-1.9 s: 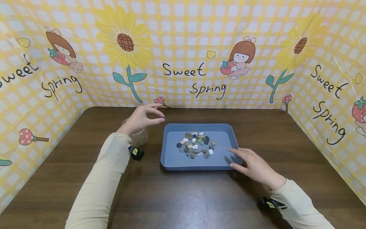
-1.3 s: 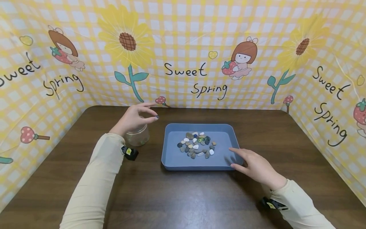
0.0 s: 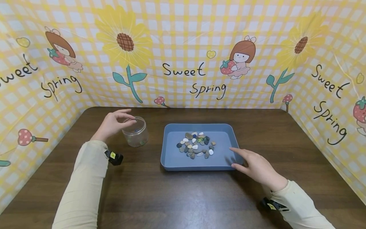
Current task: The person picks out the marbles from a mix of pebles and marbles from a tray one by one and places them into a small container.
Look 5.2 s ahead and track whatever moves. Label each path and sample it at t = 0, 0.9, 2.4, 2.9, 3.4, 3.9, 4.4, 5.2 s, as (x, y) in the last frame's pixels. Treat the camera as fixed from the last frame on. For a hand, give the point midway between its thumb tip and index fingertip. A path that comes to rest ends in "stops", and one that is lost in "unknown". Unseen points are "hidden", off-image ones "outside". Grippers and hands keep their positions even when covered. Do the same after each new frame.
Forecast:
left hand: (130, 121) (125, 122) (159, 112) (179, 117) (189, 125) (193, 128) (194, 135) (194, 139)

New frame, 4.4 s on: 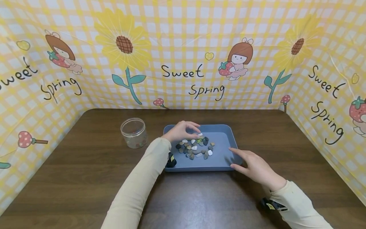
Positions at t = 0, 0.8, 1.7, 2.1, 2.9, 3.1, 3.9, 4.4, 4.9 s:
pale yellow glass marble: (198, 141) (198, 141) (198, 140) (199, 139) (199, 133) (199, 132) (198, 129) (197, 126) (194, 123)
left hand: (193, 136) (193, 140) (192, 142) (193, 140) (192, 134) (192, 132) (191, 129) (190, 127) (187, 123)

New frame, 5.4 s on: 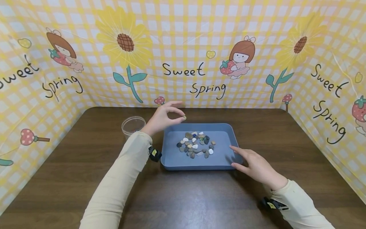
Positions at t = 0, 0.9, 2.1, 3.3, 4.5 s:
pale yellow glass marble: (185, 118) (159, 113) (140, 120) hidden hidden
left hand: (178, 118) (154, 113) (134, 121) (143, 115) (186, 116)

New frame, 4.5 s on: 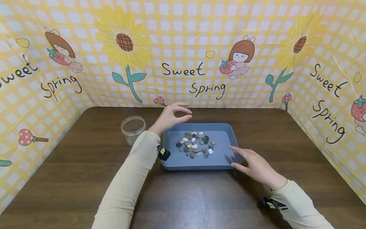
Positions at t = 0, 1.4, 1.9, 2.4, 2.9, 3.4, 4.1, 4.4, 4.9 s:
dark red glass marble: (197, 137) (197, 137) (197, 137) (198, 137) (198, 137) (198, 136) (198, 131) (198, 129) (195, 125)
left hand: (185, 116) (192, 135) (192, 137) (191, 138) (191, 139) (192, 137) (191, 132) (191, 130) (188, 126)

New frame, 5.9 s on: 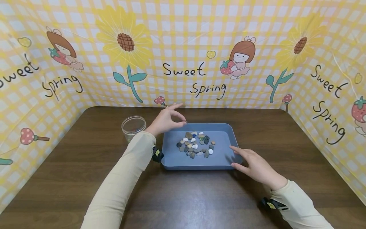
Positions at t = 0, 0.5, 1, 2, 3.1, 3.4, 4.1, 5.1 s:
dark red glass marble: (186, 122) (180, 120) (172, 118) (156, 114) (141, 118) (141, 118) hidden hidden
left hand: (179, 123) (173, 121) (166, 118) (150, 115) (135, 118) (134, 119) (137, 123) (145, 114)

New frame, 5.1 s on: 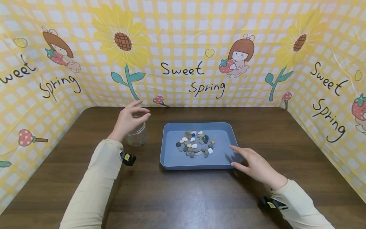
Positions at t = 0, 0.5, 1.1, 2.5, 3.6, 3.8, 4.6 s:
left hand: (144, 114) (165, 115) (186, 117) (196, 133) stops

